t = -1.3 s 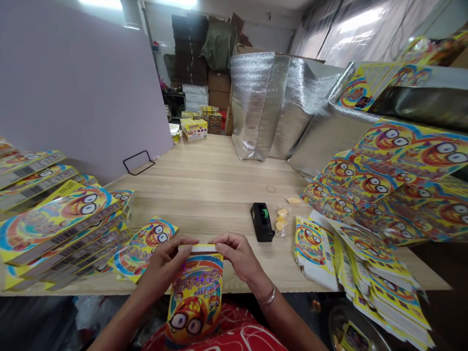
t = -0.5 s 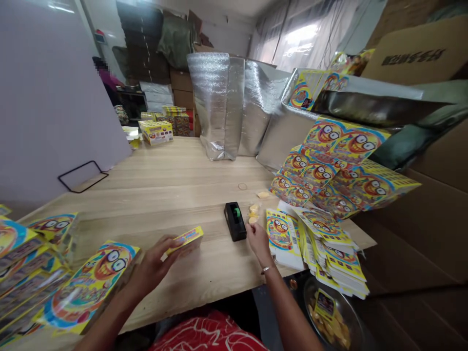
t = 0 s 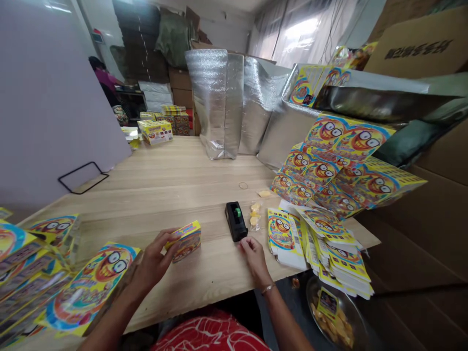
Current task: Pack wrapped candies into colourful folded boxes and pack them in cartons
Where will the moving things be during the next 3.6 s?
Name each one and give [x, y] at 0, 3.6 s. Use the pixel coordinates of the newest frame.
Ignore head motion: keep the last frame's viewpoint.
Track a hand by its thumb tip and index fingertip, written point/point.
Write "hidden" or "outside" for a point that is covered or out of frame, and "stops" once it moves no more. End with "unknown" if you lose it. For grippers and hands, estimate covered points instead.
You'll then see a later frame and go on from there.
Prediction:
yellow cartoon candy box: [186, 241] [136, 247]
left hand: [178, 243]/[182, 239] [203, 248]/[205, 231]
right hand: [241, 241]/[241, 246] [211, 230]/[192, 228]

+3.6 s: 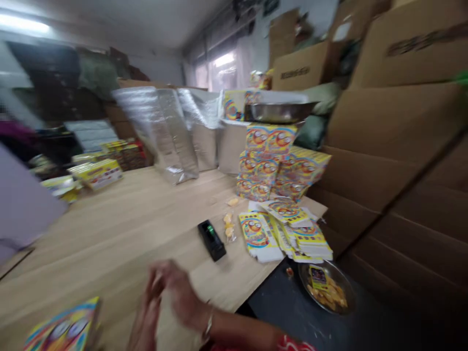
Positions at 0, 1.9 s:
right hand: [175, 262]/[154, 269] [251, 279]/[246, 284]

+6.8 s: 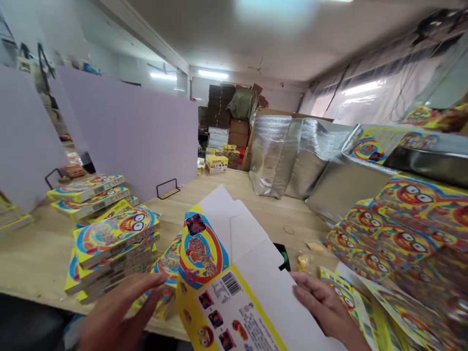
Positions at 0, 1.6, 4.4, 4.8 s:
colourful display carton with white interior: [234, 283] [260, 339] outside outside
left hand: [170, 294]/[172, 283] [256, 298]/[257, 291] unknown
right hand: [295, 289]/[282, 282] [252, 260]/[248, 256] outside outside

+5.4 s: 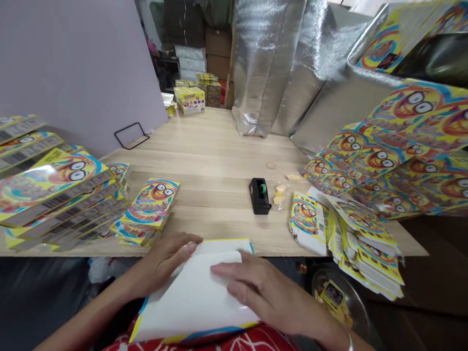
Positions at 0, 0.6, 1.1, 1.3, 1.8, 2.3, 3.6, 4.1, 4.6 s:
colourful display carton with white interior: [199, 292] [210, 284] [229, 275] [239, 262] [246, 260] [238, 211] [228, 216] [229, 220] [230, 224]
left hand: [194, 244]/[203, 243] [194, 261]/[210, 234] [193, 258]/[216, 233] [193, 251]/[209, 223] [189, 231]/[197, 212] unknown
right hand: [229, 286]/[215, 269] [226, 317]/[226, 282] [243, 283]/[237, 281] [264, 309]/[266, 240] [265, 298]/[244, 274] [216, 257]/[212, 232] [255, 202]/[251, 197] unknown

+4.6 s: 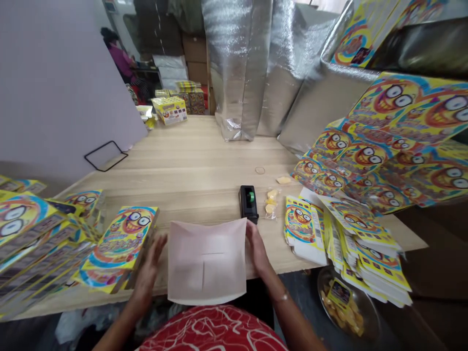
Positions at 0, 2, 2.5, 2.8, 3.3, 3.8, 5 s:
yellow cartoon candy box: [123, 237] [121, 283] [111, 312] [199, 236] [183, 246] hidden [180, 220]
colourful display carton with white interior: [207, 261] [208, 214] stops
small stack of yellow candy boxes: [117, 261] [114, 250] [150, 246] [198, 210] [186, 215] hidden [190, 197]
yellow cartoon candy box: [18, 224] [18, 224] [18, 224] [18, 224] [18, 224] [10, 242] [184, 239]
right hand: [250, 230]/[241, 220] [141, 306]/[146, 241] [154, 326]/[164, 240] unknown

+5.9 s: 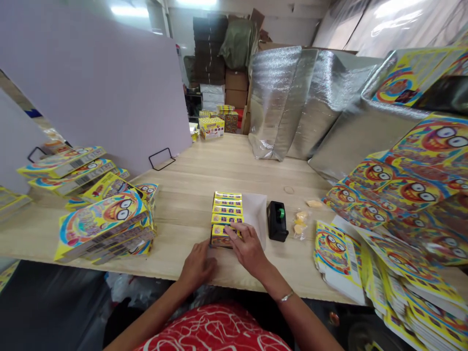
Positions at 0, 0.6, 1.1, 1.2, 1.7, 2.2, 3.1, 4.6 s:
tall stack of yellow candy boxes: [106, 226] [134, 238] [153, 246] [161, 238] [161, 246] [280, 279] [286, 227] [265, 209]
right hand: [234, 240]/[225, 226] [153, 215]/[156, 214] [183, 236]/[190, 217] [185, 229]/[195, 211] [196, 231]/[203, 207] [295, 288]/[309, 259] [304, 238]/[300, 207] [273, 267]/[269, 232]

